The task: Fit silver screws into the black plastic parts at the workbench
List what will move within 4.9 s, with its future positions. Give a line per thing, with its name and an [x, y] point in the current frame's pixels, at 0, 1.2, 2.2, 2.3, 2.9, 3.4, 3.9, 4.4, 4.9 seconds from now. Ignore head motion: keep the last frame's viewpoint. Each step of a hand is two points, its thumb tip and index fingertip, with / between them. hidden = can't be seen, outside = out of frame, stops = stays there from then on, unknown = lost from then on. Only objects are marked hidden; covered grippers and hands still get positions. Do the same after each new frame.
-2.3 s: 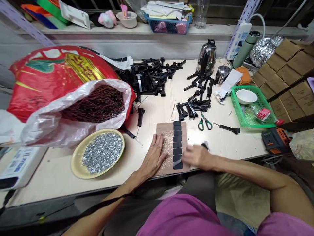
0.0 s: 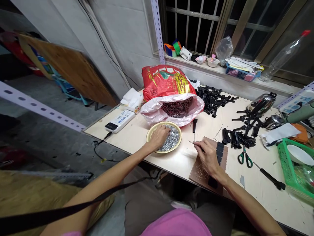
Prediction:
black plastic part with metal pin: [197, 145] [181, 134] [182, 135] [183, 135] [207, 150] [210, 148] [210, 150] [210, 152] [211, 149]
left hand: [168, 132]/[169, 133] [172, 129]/[171, 133] [176, 133]/[174, 132] [177, 134]/[175, 133] [181, 135]/[180, 136] [185, 139]/[181, 141] [185, 141]/[179, 144] [187, 144]/[181, 145] [187, 142]/[181, 145]
right hand: [196, 145]/[192, 144] [177, 136]/[170, 131] [182, 137]/[177, 134] [183, 137]/[178, 135] [185, 138]/[183, 140] [186, 140]/[186, 143] [185, 142]/[186, 144] [185, 144]/[186, 143] [187, 144]/[188, 146]

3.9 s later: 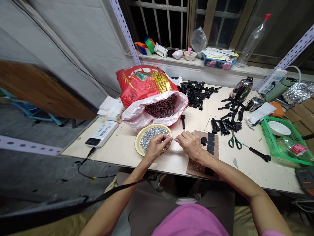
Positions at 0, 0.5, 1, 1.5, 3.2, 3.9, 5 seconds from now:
black plastic part with metal pin: [203, 141] [203, 143] [203, 140] [186, 140] [232, 162] [216, 145] [194, 203]
left hand: [174, 138]/[169, 142] [177, 140]/[171, 143] [176, 138]/[171, 142] [178, 135]/[175, 142] [197, 156]/[198, 142] [196, 156]/[198, 141] [201, 154]/[199, 141]
right hand: [175, 139]/[177, 140] [176, 141]/[177, 140] [178, 141]/[179, 142] [186, 140]/[184, 140] [215, 162]/[216, 167] [217, 143]/[216, 147] [194, 183]/[196, 195]

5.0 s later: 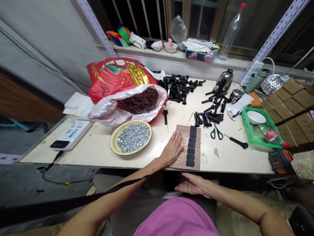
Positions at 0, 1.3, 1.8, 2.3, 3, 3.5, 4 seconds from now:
black plastic part with metal pin: [165, 117] [149, 120] [147, 122] [141, 128] [140, 127] [145, 127] [169, 131]
left hand: [183, 147]/[182, 134] [134, 129]/[136, 129] [135, 128]/[137, 131] [131, 124]/[132, 127] [130, 123]/[133, 126] [133, 125]/[134, 128] [136, 128]/[137, 135]
right hand: [176, 175]/[178, 186] [148, 122]/[142, 121] [145, 124]/[139, 123] [142, 131]/[134, 129] [141, 130]/[133, 127] [141, 130]/[140, 130] [141, 130]/[143, 131]

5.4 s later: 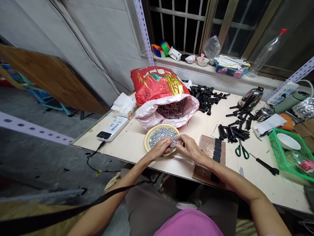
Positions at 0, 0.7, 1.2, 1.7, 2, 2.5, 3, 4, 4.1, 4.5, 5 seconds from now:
black plastic part with metal pin: [180, 142] [179, 144] [183, 142] [201, 150] [201, 150] [203, 149] [203, 149] [203, 153] [203, 152] [186, 145] [185, 143]
left hand: [174, 139]/[170, 147] [174, 140]/[168, 149] [174, 137]/[170, 141] [177, 140]/[173, 142] [177, 139]/[173, 141] [177, 138]/[173, 140] [176, 142]/[172, 142] [181, 140]/[177, 142] [181, 140]/[177, 143] [181, 138]/[177, 142] [181, 137]/[178, 141]
right hand: [175, 143]/[175, 144] [175, 144]/[173, 145] [175, 141]/[173, 142] [177, 141]/[176, 143] [178, 143]/[176, 142] [181, 141]/[178, 142] [179, 142]/[177, 143] [181, 144]/[179, 144] [181, 143]/[179, 144] [180, 142]/[178, 143] [181, 141]/[180, 143]

